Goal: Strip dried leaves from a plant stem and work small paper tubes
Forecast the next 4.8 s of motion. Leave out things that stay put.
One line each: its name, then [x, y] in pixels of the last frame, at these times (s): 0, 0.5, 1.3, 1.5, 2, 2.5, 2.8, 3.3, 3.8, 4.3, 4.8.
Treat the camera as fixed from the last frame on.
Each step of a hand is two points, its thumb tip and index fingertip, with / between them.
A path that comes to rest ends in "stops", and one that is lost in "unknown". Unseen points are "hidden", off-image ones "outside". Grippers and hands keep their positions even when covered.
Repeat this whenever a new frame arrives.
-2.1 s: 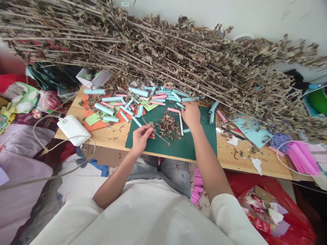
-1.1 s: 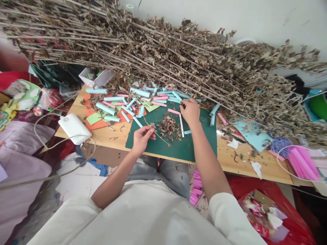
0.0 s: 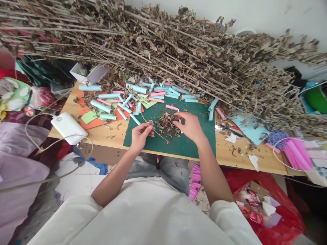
thin white paper tube: [180, 122] [185, 117] [199, 109] stops
short light blue paper tube: hidden hidden [189, 128] [194, 118] [181, 120] hidden hidden hidden [185, 116] [185, 116] [182, 117]
short pink paper tube: [172, 108] [172, 108] [172, 108] [172, 108] [172, 108] [170, 108] [172, 106] [171, 113] [184, 103] [193, 108] [200, 107]
right hand: [179, 120]/[177, 116] [187, 121]/[187, 122] [194, 129]/[190, 126] [197, 122]/[193, 119] [185, 120]/[182, 119] [176, 110]/[177, 108] [175, 105]/[175, 106] [174, 110]/[174, 112] [186, 105]/[186, 106] [195, 110]/[194, 110] [187, 113]/[186, 112]

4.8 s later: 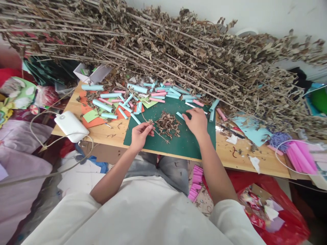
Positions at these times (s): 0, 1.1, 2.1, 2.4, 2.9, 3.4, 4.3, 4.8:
thin dried plant stem: [154, 130] [154, 133] [163, 132] [162, 130] [167, 133] [166, 140] [160, 133] [153, 139]
short light blue paper tube: [181, 116] [193, 106] stops
left hand: [153, 126]/[153, 127] [151, 127]/[152, 127] [165, 137]/[165, 129] [166, 134]/[165, 127] [170, 135]/[170, 132] [168, 134]/[168, 138] [152, 146]/[154, 146] [144, 150]/[146, 150]
right hand: [186, 113]/[186, 111] [169, 143]/[170, 143] [163, 131]/[162, 133] [168, 125]/[167, 128] [171, 126]/[168, 121] [169, 127]/[165, 128] [172, 117]/[173, 121] [170, 119]/[169, 124]

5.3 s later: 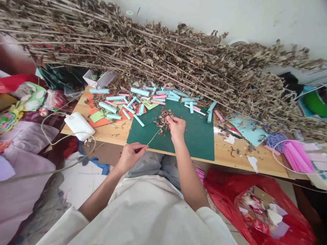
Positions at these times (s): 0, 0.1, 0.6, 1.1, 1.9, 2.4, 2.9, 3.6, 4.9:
thin dried plant stem: [155, 135] [154, 135] [151, 137] [154, 138] [154, 139] [149, 135] [173, 131] hidden hidden
left hand: [147, 147]/[149, 148] [146, 148]/[148, 149] [144, 149]/[147, 148] [146, 152]/[150, 150] [148, 150]/[149, 152] [144, 152]/[144, 152] [167, 146]/[170, 145] [163, 130]/[167, 122] [168, 132]/[172, 116]
right hand: [167, 115]/[166, 124] [171, 113]/[169, 122] [176, 115]/[173, 112] [163, 123]/[162, 118] [166, 119]/[165, 121] [172, 117]/[169, 117] [177, 131]/[175, 129] [208, 192]/[210, 196] [174, 129]/[172, 120]

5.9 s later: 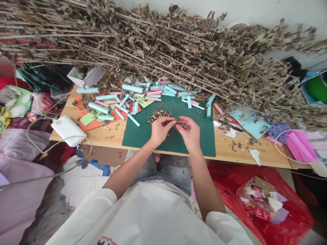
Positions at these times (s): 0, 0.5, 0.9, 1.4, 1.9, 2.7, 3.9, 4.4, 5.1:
right hand: [176, 125]/[178, 119] [176, 123]/[176, 120] [177, 123]/[176, 119] [175, 124]/[176, 119] [176, 124]/[174, 124] [187, 120]/[185, 116] [186, 120]/[185, 117] [181, 124]/[177, 124] [187, 120]/[185, 119]

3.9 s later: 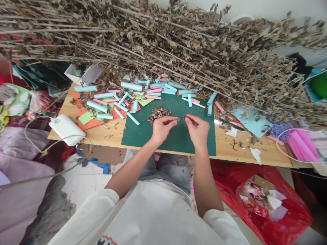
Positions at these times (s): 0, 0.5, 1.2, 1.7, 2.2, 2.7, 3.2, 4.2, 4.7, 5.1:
right hand: [187, 119]/[185, 116] [181, 123]/[178, 123] [188, 119]/[186, 118] [180, 123]/[177, 122] [188, 118]/[185, 117] [189, 121]/[184, 118] [185, 125]/[181, 120] [191, 120]/[188, 116] [185, 124]/[181, 123] [191, 119]/[189, 117]

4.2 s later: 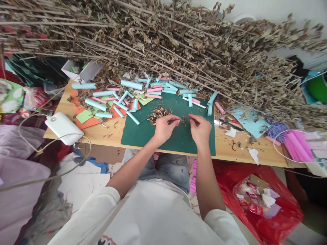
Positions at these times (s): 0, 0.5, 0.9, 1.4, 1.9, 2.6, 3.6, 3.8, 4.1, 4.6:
small pile of dried leaves: [159, 114] [159, 114] [159, 114] [159, 114] [159, 114] [166, 120] [163, 119] [160, 119] [158, 119] [158, 118]
left hand: [180, 121]/[180, 120] [181, 123]/[183, 120] [184, 119]/[182, 118] [184, 121]/[185, 118] [186, 123]/[189, 120] [166, 128]/[170, 111] [162, 129]/[165, 110] [161, 129]/[164, 110] [163, 124]/[162, 107] [153, 120]/[154, 111]
right hand: [191, 120]/[188, 115] [186, 123]/[181, 122] [192, 119]/[189, 116] [188, 121]/[183, 120] [192, 121]/[189, 120] [172, 130]/[172, 120] [167, 125]/[165, 115] [167, 121]/[165, 119] stops

